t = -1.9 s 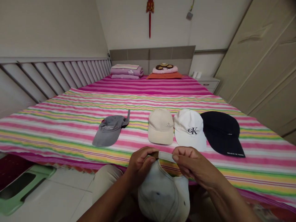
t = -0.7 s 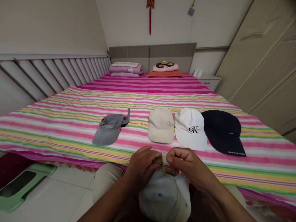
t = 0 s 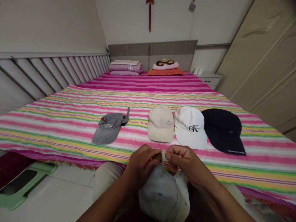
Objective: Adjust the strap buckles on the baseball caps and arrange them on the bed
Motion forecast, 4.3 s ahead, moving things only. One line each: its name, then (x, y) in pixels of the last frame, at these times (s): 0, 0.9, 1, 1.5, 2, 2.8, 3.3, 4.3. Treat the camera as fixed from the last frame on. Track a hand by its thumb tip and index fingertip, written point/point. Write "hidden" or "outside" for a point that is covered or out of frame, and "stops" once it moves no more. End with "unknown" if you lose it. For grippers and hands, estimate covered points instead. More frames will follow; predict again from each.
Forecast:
left hand: (159, 160)/(162, 152) (162, 169)/(165, 158) (161, 167)/(164, 157) stops
right hand: (165, 155)/(169, 162) (163, 157)/(169, 165) (163, 155)/(169, 163) (164, 155)/(169, 163) (163, 157)/(167, 164) (165, 154)/(167, 164) (161, 157)/(167, 164) (159, 159)/(165, 165)

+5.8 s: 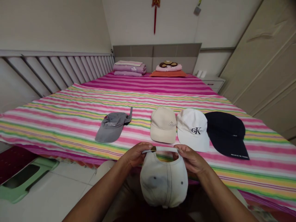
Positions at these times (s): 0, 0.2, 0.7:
left hand: (153, 146)/(150, 151) (153, 149)/(149, 152) (147, 143)/(153, 150)
right hand: (178, 151)/(177, 154) (178, 151)/(176, 153) (177, 147)/(174, 147)

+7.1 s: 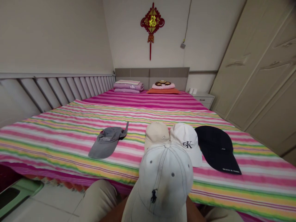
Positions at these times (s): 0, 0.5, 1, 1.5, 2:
pale blue baseball cap with polo logo: hidden (172, 178) (163, 172) (158, 170) (167, 175)

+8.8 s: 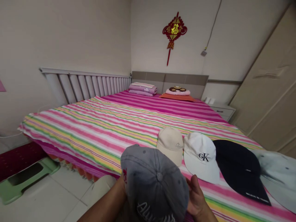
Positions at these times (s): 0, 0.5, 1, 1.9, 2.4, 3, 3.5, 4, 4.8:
grey embroidered baseball cap: (155, 186) (162, 194) (164, 202) (154, 215) (157, 212) (157, 207) (156, 205) (157, 209) (157, 211)
right hand: (190, 173)/(175, 177) (190, 183)/(183, 181) (200, 190)/(188, 195) (168, 189)/(170, 193) (169, 181)/(172, 189) (182, 170)/(173, 181) (174, 171)/(168, 183) (170, 175)/(166, 185) (166, 174)/(164, 186)

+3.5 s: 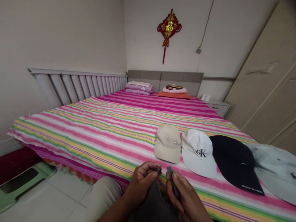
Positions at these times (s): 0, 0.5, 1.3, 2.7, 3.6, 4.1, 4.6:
grey embroidered baseball cap: (155, 205) (157, 208) (156, 210) (156, 210) (151, 207) (151, 210) (153, 216)
left hand: (159, 172)/(160, 169) (160, 175)/(161, 169) (160, 176)/(163, 170) (161, 177)/(163, 170) (160, 187)/(158, 185) (161, 191)/(159, 187) (163, 184)/(161, 179)
right hand: (172, 170)/(167, 182) (169, 173)/(165, 184) (165, 173)/(163, 185) (163, 179)/(165, 171) (162, 184)/(162, 188) (170, 179)/(169, 184) (164, 179)/(160, 178)

